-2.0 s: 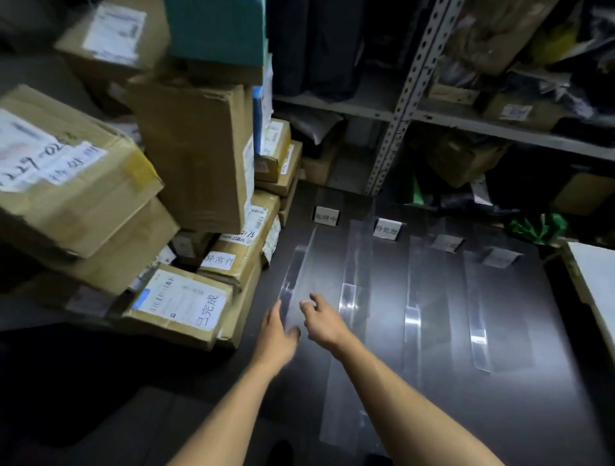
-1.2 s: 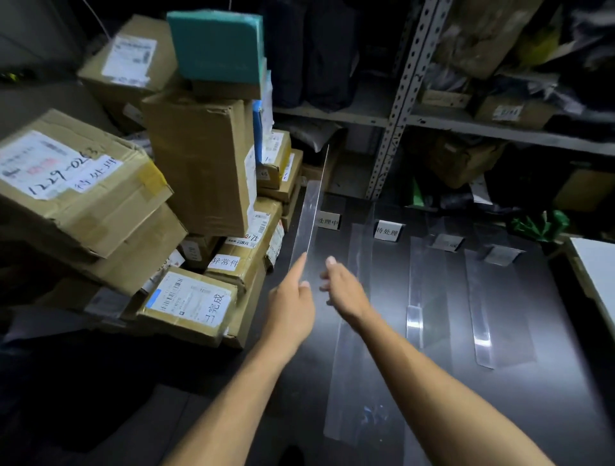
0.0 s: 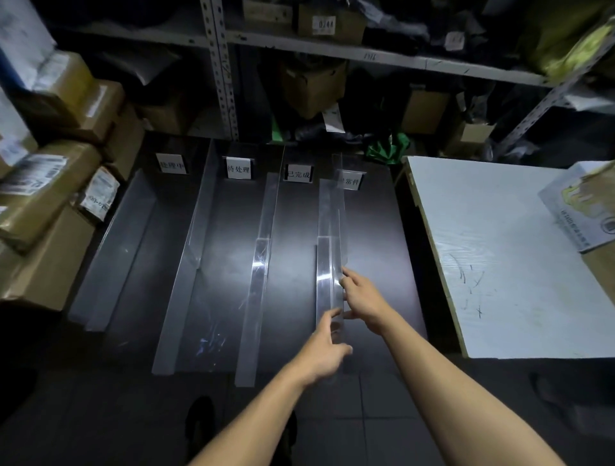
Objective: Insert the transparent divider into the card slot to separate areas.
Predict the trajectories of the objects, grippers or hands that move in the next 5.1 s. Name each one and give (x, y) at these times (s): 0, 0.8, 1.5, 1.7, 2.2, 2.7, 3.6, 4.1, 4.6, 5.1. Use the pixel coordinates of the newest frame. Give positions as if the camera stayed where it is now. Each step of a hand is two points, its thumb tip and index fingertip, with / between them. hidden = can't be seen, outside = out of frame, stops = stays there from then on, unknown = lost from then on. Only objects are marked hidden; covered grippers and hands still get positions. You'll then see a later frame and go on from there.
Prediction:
transparent plastic divider: hidden hidden hidden (91, 221) (92, 202) (81, 157) (358, 101) (395, 153) (398, 199) (391, 211)
left hand: (349, 346)/(339, 306) (350, 330)/(335, 293) (106, 216)/(108, 204) (88, 249)/(75, 231) (61, 253)/(70, 232) (32, 199)/(40, 173) (364, 137)/(374, 122) (418, 172)/(414, 152) (420, 212)/(415, 191) (416, 230)/(410, 211)
right hand: (344, 278)/(336, 266) (348, 275)/(353, 268) (130, 202)/(144, 190) (96, 231)/(115, 220) (73, 242)/(99, 233) (81, 234)/(109, 234) (364, 99)/(351, 106) (398, 156)/(406, 152) (419, 178)/(405, 183) (411, 191)/(402, 200)

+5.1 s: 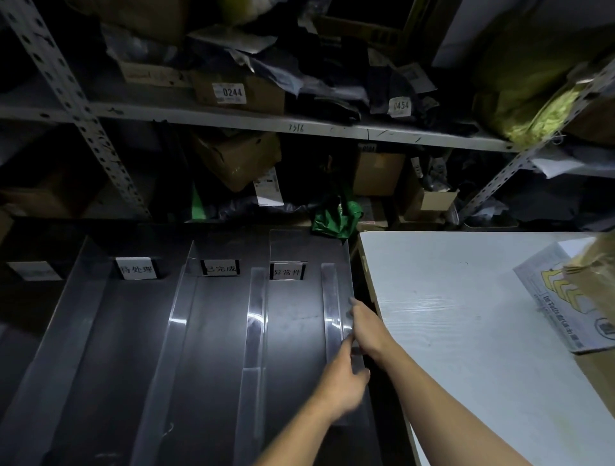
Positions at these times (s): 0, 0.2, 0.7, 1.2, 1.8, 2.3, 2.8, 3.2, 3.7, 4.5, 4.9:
transparent plastic divider: (337, 322) (334, 324) (333, 325) (331, 358) stops
transparent plastic divider: outside outside outside outside outside outside outside (53, 294) (334, 447) outside (340, 453)
left hand: (366, 367)/(359, 331) (363, 371)/(352, 332) (366, 367)/(349, 328) (287, 320)/(280, 281) outside outside outside outside outside outside outside
right hand: (357, 309)/(349, 313) (352, 309)/(339, 303) (347, 312)/(338, 317) (293, 286)/(306, 256) outside outside outside outside outside outside outside

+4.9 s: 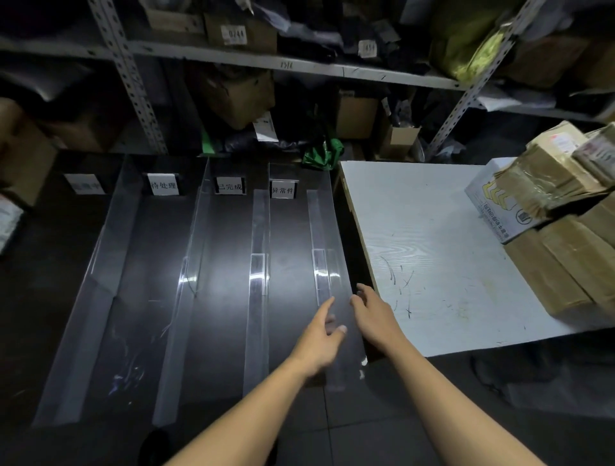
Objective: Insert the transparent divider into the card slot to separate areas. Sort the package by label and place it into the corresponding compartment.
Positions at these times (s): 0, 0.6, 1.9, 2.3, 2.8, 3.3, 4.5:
teal box with 已完成 label: outside outside outside outside (191, 191) (223, 213) (217, 225)
left hand: (344, 326)/(332, 295) (65, 197)/(62, 172) outside outside (145, 229)/(143, 208) (173, 223)/(171, 207) (85, 211)/(88, 194)
right hand: (354, 295)/(355, 282) (93, 181)/(98, 152) outside outside (204, 223)/(206, 215) (234, 238)/(239, 233) (190, 186)/(203, 176)

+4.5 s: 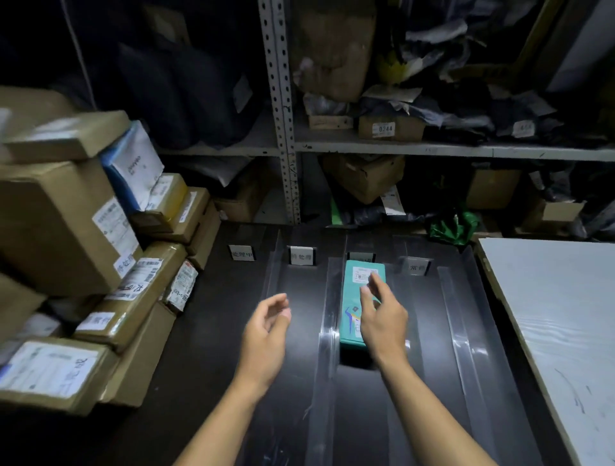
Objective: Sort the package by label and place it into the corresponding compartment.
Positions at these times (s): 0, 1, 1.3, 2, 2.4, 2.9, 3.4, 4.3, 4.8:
small flat cardboard box with 待处理 label: (69, 136) (90, 138) (97, 135) (281, 204) (316, 250) (297, 299) (296, 300) (294, 295) (294, 295)
left hand: (287, 313)/(290, 296) outside (8, 214)/(2, 195) (175, 243)/(178, 223) (220, 285)/(225, 268) (216, 301)/(221, 285) (221, 304)/(225, 289) outside outside
right hand: (365, 287)/(372, 274) (56, 116)/(106, 146) (82, 131)/(90, 138) (292, 232)/(291, 227) (327, 281)/(329, 275) (307, 318)/(312, 318) (309, 320)/(311, 321) outside outside

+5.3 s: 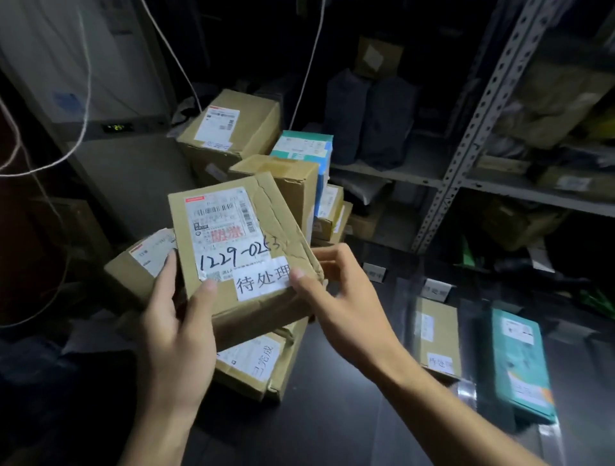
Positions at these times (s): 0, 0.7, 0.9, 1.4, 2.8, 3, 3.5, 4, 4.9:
cardboard box marked 1229-0253: (242, 252) (487, 379) (544, 428) (535, 447) (457, 445) (449, 443) (455, 436) (442, 420) (445, 422)
left hand: (212, 281)/(201, 241) (515, 416)/(515, 367) outside/(574, 407) outside/(565, 421) (467, 456)/(456, 402) (460, 455)/(445, 399) (458, 454)/(460, 410) (439, 424)/(439, 413) (466, 416)/(469, 394)
right hand: (294, 268)/(302, 259) (609, 459)/outside outside outside outside outside outside (517, 464)/outside (491, 420)/(482, 404)

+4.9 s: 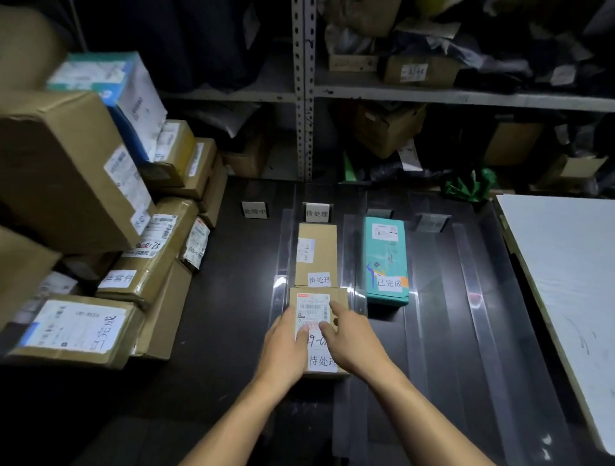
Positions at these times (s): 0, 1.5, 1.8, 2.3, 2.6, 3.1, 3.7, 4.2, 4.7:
cardboard box marked 1229-0253: (318, 330) (320, 313) stops
dented cardboard box with 处理中 label: (21, 274) outside outside (183, 281) (229, 230) (246, 236) (147, 209) (147, 209) hidden
tall brown cardboard box: (72, 173) (72, 173) (72, 173) (72, 173) (72, 173) (72, 173) (72, 173) (91, 188) (96, 237)
left hand: (303, 323)/(310, 303) outside outside (153, 294)/(147, 268) (211, 231)/(205, 215) (229, 237)/(220, 225) outside outside outside
right hand: (324, 320)/(325, 308) outside outside (204, 288)/(215, 276) (244, 231)/(256, 227) (265, 240)/(275, 234) (67, 143)/(77, 117) (9, 138)/(60, 139) outside

